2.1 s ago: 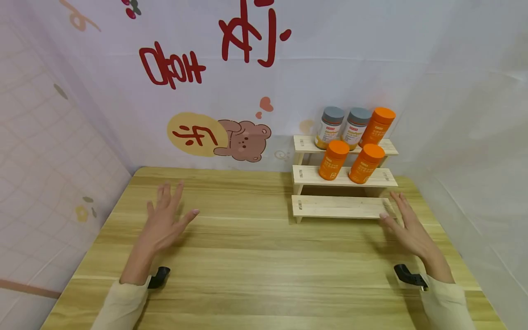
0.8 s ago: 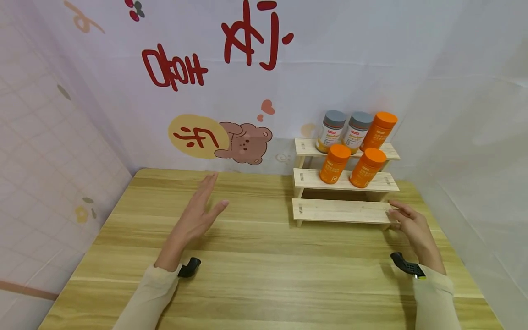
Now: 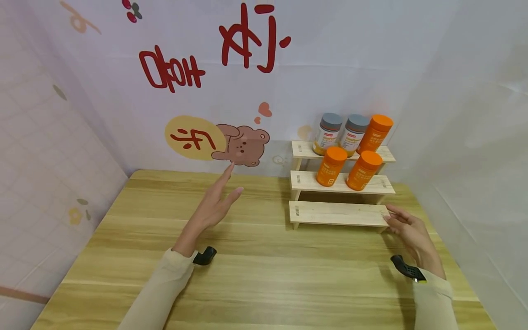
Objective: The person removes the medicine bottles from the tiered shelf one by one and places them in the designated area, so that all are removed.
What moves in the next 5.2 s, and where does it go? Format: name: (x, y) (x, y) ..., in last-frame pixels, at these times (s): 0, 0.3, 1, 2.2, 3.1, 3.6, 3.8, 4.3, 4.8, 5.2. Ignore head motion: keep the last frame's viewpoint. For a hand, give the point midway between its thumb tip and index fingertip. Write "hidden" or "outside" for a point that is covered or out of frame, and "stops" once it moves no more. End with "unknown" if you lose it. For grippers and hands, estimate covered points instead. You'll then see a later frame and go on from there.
white medicine bottle with gray cap: (327, 134) (327, 134) (327, 134) (327, 134) (327, 134) (327, 134) (328, 135) (324, 134) (315, 131) (307, 132)
left hand: (236, 175) (241, 169) (254, 149) (296, 133) (315, 125) (327, 127) (331, 130) (328, 129) (319, 126) (310, 128)

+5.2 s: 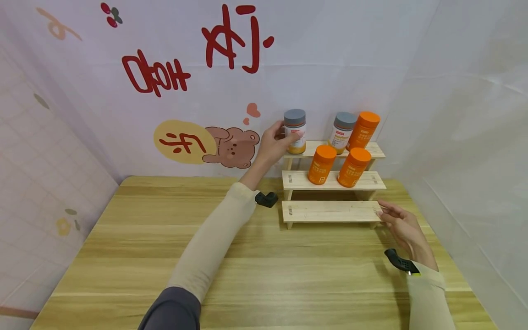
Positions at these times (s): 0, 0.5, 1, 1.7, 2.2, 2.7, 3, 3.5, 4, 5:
white medicine bottle with gray cap: (295, 131) (285, 137) (267, 146) (248, 162) (241, 171) (239, 177) stops
left hand: (298, 127) (286, 132) (269, 141) (249, 159) (241, 167) (238, 173) (236, 175) (235, 176) (235, 168) (244, 149)

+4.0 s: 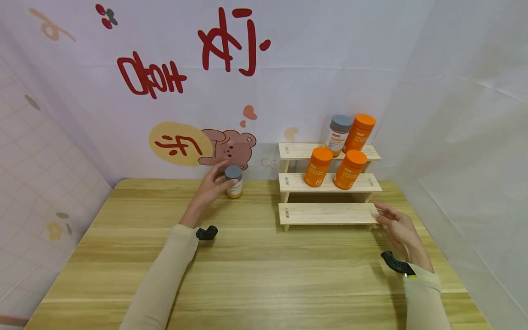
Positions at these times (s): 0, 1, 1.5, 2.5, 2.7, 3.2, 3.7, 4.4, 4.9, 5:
left hand: (231, 170) (241, 151) (253, 148) (294, 135) (301, 131) (318, 125) (330, 124) (343, 129) stops

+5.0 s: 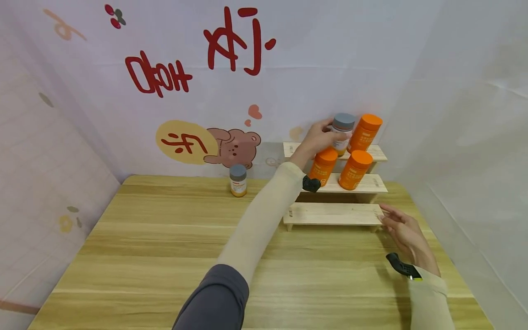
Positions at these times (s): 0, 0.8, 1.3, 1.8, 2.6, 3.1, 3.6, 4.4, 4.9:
white medicine bottle with gray cap: (341, 134) (321, 131) (309, 131) (297, 133) (269, 141) (250, 147) (232, 155) (215, 172) (213, 180)
left hand: (348, 126) (327, 125) (314, 123) (301, 125) (271, 135) (251, 140) (231, 149) (214, 166) (211, 172)

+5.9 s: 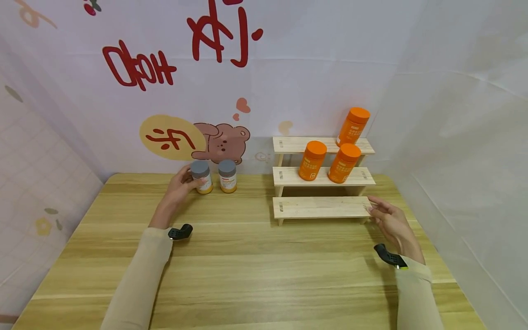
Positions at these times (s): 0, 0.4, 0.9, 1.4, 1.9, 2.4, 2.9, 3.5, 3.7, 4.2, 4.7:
left hand: (199, 169) (193, 158) (203, 146) (223, 142) (243, 138) (268, 131) (291, 128) (316, 120) (324, 116) (334, 114) (350, 116)

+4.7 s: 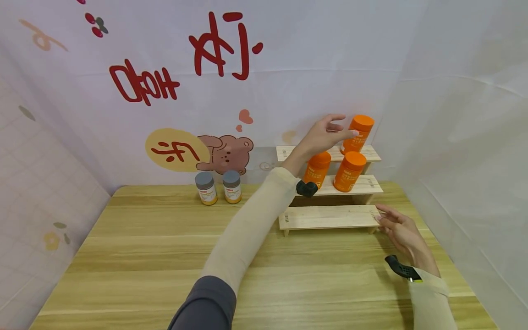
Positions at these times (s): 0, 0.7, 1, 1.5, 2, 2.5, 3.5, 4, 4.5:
orange medicine bottle: (357, 135) (357, 135) (357, 134) (355, 134) (352, 126) (337, 122) (300, 126) (280, 133) (259, 147)
left hand: (353, 124) (361, 123) (364, 125) (365, 124) (361, 115) (344, 109) (306, 115) (284, 123) (262, 138)

